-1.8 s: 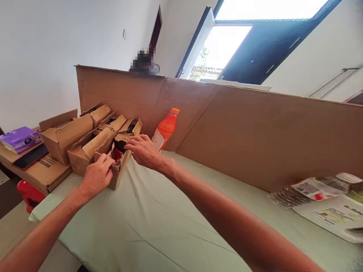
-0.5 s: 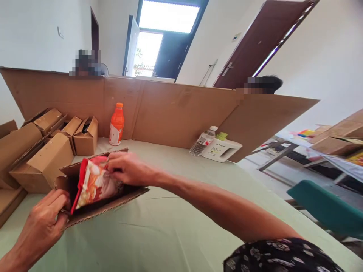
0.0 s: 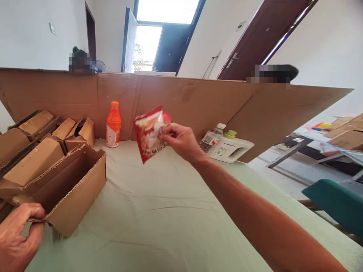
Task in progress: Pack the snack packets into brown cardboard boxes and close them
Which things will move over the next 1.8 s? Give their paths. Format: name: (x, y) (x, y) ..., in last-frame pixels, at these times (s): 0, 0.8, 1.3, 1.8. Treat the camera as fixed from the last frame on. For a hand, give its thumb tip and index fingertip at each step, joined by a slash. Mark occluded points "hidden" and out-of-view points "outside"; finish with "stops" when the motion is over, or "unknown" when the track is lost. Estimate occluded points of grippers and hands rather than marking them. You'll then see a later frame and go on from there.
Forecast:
long brown cardboard box: (71, 189) (69, 176) stops
red and white snack packet: (150, 134) (133, 152) (133, 152) hidden
left hand: (38, 220)/(43, 216) (117, 210)/(118, 202) (116, 196)/(117, 193) (117, 196)/(117, 193)
right hand: (157, 138)/(160, 140) (104, 132)/(100, 133) (88, 136)/(88, 136) (82, 144)/(82, 141)

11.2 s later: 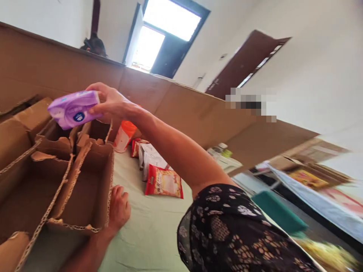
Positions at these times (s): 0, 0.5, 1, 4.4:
purple tissue pack: (75, 110) (192, 138) (178, 159) (178, 159)
long brown cardboard box: (11, 144) (11, 144) (11, 144) outside
left hand: (130, 201)/(129, 198) (124, 199)/(129, 196) outside/(155, 264) unknown
right hand: (88, 116)/(86, 98) (185, 145)/(195, 136) unknown

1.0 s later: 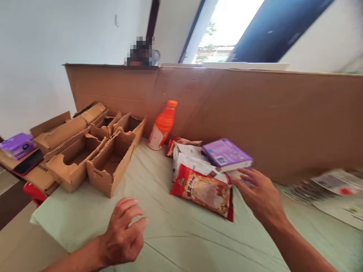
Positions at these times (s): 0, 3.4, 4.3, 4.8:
bunch of red and white snack packets: hidden hidden (50, 137) (44, 143)
long brown cardboard box: (60, 132) (51, 144) (51, 139) (35, 157)

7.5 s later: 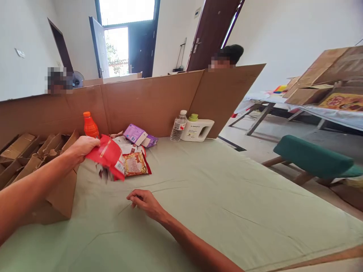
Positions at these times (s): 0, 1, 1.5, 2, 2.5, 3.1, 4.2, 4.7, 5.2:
bunch of red and white snack packets: (108, 158) (140, 145) stops
large red and clear rice cracker bag: hidden hidden hidden hidden hidden hidden (14, 133) (94, 142) (132, 150)
left hand: (107, 142)/(102, 145) outside outside outside outside (0, 246)/outside outside outside outside

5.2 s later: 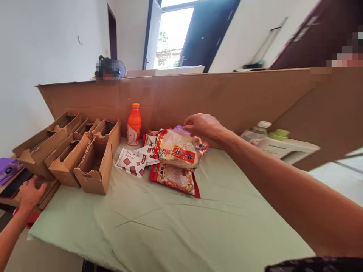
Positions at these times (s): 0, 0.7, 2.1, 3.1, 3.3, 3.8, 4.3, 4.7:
long brown cardboard box: (95, 164) (95, 164) (168, 209) (156, 206) (161, 213) (161, 213) (161, 213) (170, 214)
large red and clear rice cracker bag: (179, 148) (169, 153) (169, 153) (173, 150) (222, 148) (159, 164) (212, 178) (186, 173)
left hand: (46, 182)/(41, 182) (103, 179)/(93, 169) unknown
right hand: (185, 128)/(183, 130) (172, 209)/(166, 205) (206, 246)/(197, 226) (190, 160)/(190, 161) (244, 168)/(245, 166) (252, 209)/(225, 192) (279, 222)/(248, 196) (215, 189)/(214, 195)

